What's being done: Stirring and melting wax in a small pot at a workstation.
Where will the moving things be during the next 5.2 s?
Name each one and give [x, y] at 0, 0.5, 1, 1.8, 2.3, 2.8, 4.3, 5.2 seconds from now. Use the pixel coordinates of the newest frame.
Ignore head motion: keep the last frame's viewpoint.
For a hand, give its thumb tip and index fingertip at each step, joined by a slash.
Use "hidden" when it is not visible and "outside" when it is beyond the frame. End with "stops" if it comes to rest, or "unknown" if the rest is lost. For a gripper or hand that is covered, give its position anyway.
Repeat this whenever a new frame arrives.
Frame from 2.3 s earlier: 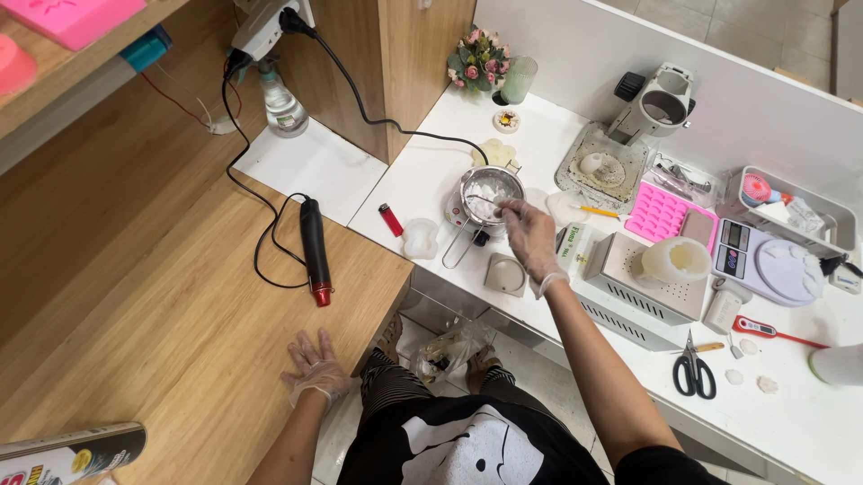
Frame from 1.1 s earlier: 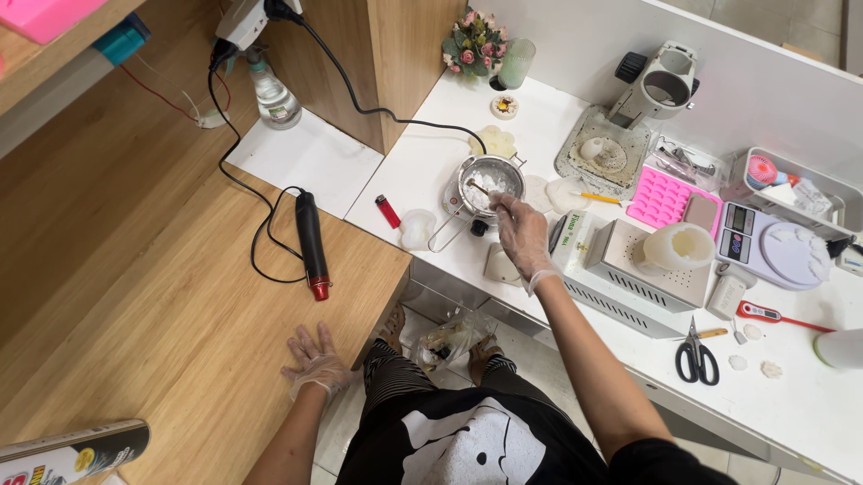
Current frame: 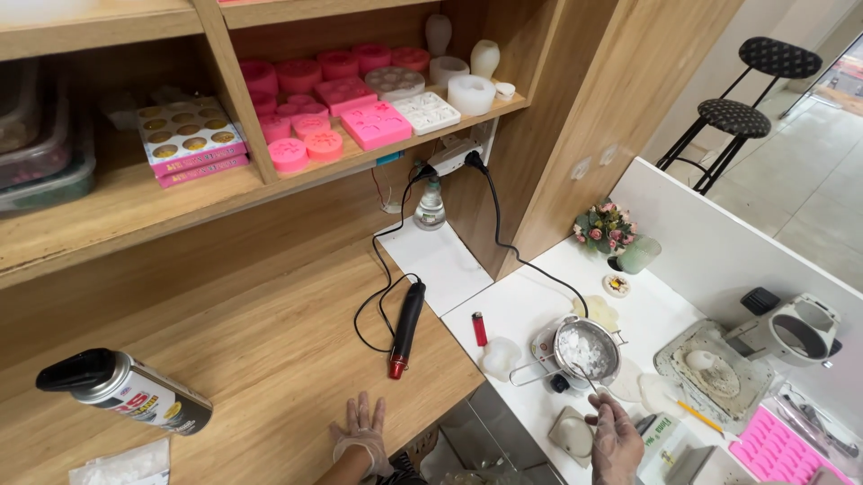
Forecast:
thin metal stirring spoon: [588, 380] [588, 392] [583, 383] [589, 382] [592, 384] [585, 386] [567, 359] [564, 358]
left hand: [389, 478]/[377, 397] [365, 452]/[360, 401] unknown
right hand: [604, 406]/[600, 396] [600, 410]/[599, 398] [598, 412]/[594, 399] [603, 413]/[604, 397] [604, 414]/[605, 399] [600, 412]/[599, 401] [567, 393]/[571, 374] [563, 394]/[568, 373]

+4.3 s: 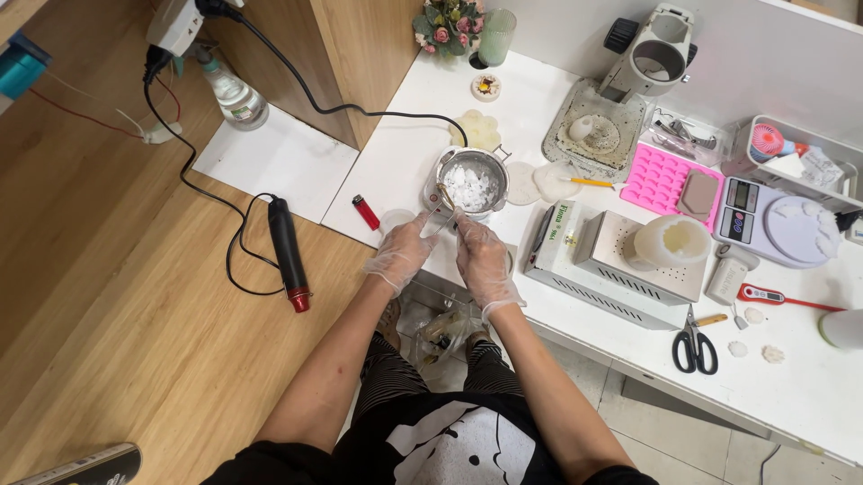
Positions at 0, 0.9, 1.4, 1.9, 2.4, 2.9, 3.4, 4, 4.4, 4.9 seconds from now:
thin metal stirring spoon: [449, 201] [447, 201] [457, 195] [449, 197] [451, 193] [454, 201] [454, 198] [473, 178] [484, 195] [479, 182]
right hand: [462, 233]/[457, 214] [460, 236]/[456, 214] [465, 231]/[461, 211] [463, 228]/[456, 209] [465, 218]/[462, 203] [472, 228]/[469, 213] [473, 225]/[470, 211] [489, 178]/[486, 173] [497, 194]/[493, 190] [498, 180]/[493, 177]

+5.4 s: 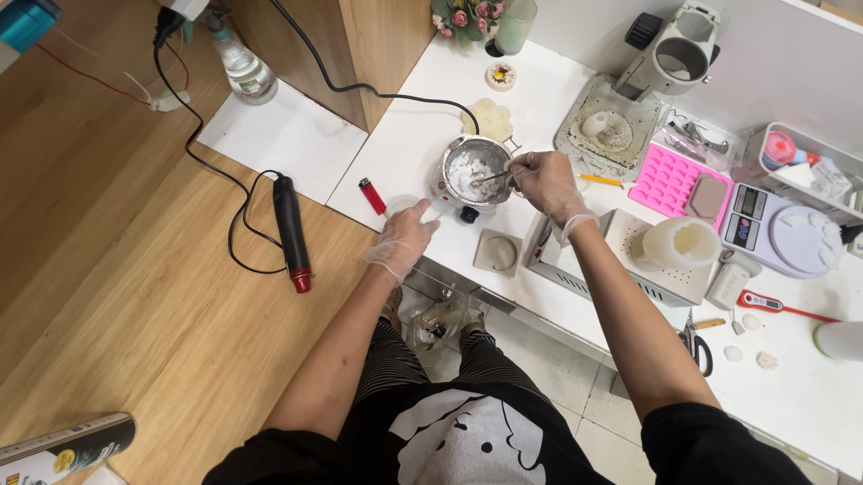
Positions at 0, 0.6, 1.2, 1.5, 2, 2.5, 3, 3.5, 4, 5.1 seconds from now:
thin metal stirring spoon: [491, 176] [486, 183] [504, 174] [513, 167] [519, 163] [511, 165] [509, 164] [508, 167] [505, 167] [498, 162]
left hand: [436, 225]/[424, 202] [438, 223]/[401, 192] [374, 305]/[375, 270] stops
right hand: [515, 169]/[511, 168] [510, 177]/[505, 175] [518, 169]/[518, 167] [538, 162]/[532, 165] [544, 159]/[537, 163] [530, 162]/[527, 165] [532, 161]/[527, 164] [528, 162]/[525, 164] [519, 165]/[516, 166] [515, 165]/[512, 163]

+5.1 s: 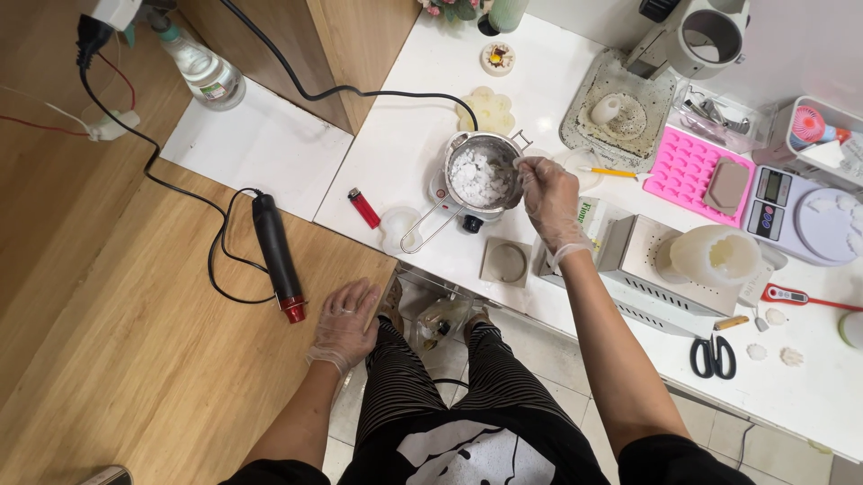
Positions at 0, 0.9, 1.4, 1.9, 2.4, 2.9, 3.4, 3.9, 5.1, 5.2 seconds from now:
thin metal stirring spoon: [507, 163] [514, 157] [517, 159] [520, 174] [522, 185] [516, 193] [523, 186] [529, 177] [504, 182] [496, 173]
right hand: [526, 166]/[522, 163] [522, 170]/[519, 167] [525, 173]/[521, 166] [527, 185]/[525, 179] [529, 191]/[531, 195] [531, 196]/[530, 190] [537, 187]/[537, 186] [550, 182]/[548, 176] [517, 182]/[513, 181] [521, 176]/[516, 174]

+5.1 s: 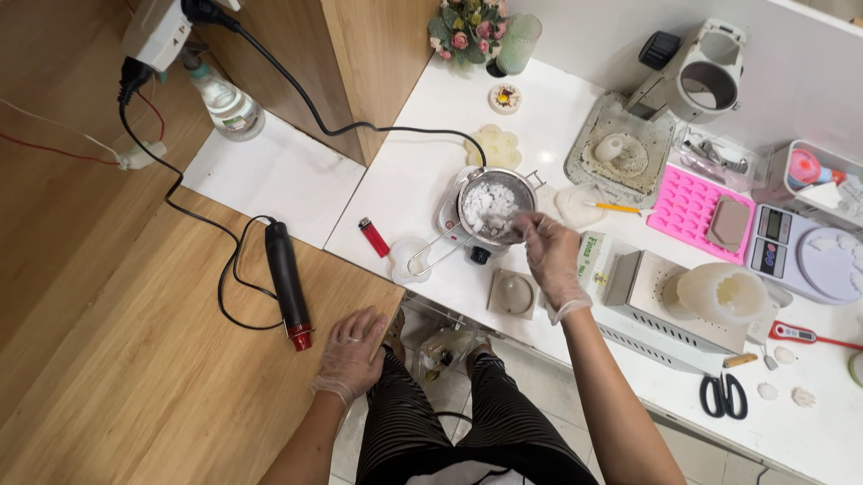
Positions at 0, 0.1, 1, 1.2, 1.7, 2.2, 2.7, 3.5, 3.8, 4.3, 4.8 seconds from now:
thin metal stirring spoon: [508, 220] [501, 211] [489, 199] [495, 200] [506, 193] [514, 183] [497, 200] [510, 190] [504, 194] [507, 195] [490, 196]
right hand: [521, 220]/[517, 219] [525, 215]/[520, 213] [509, 195]/[505, 201] [510, 190]/[509, 198] [518, 187]/[516, 191] [529, 177]/[524, 177] [517, 193]/[516, 197] [518, 188]/[513, 192] [518, 187]/[513, 190] [519, 191]/[513, 194] [512, 195]/[506, 198]

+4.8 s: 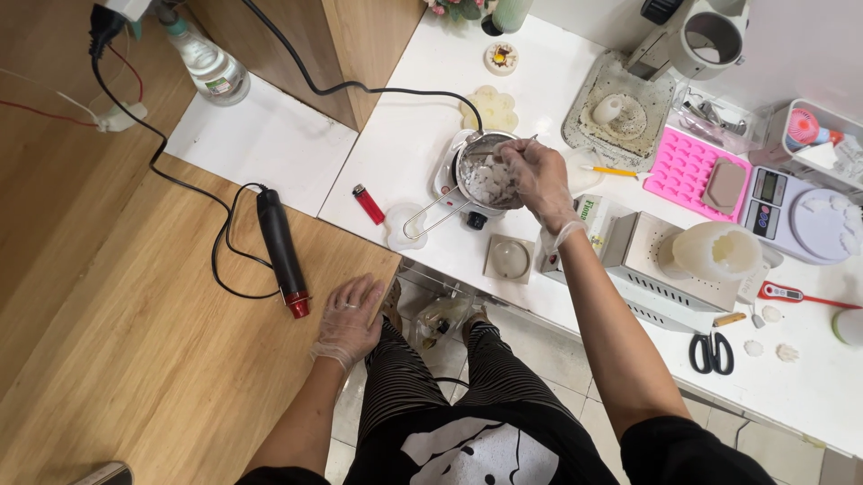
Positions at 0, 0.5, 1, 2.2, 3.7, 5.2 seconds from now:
thin metal stirring spoon: [485, 154] [488, 166] [495, 160] [523, 175] [498, 185] [522, 163]
right hand: [508, 152]/[502, 156] [507, 163]/[505, 163] [516, 158]/[509, 159] [543, 157]/[538, 165] [514, 166]/[511, 173] [540, 147]/[538, 150]

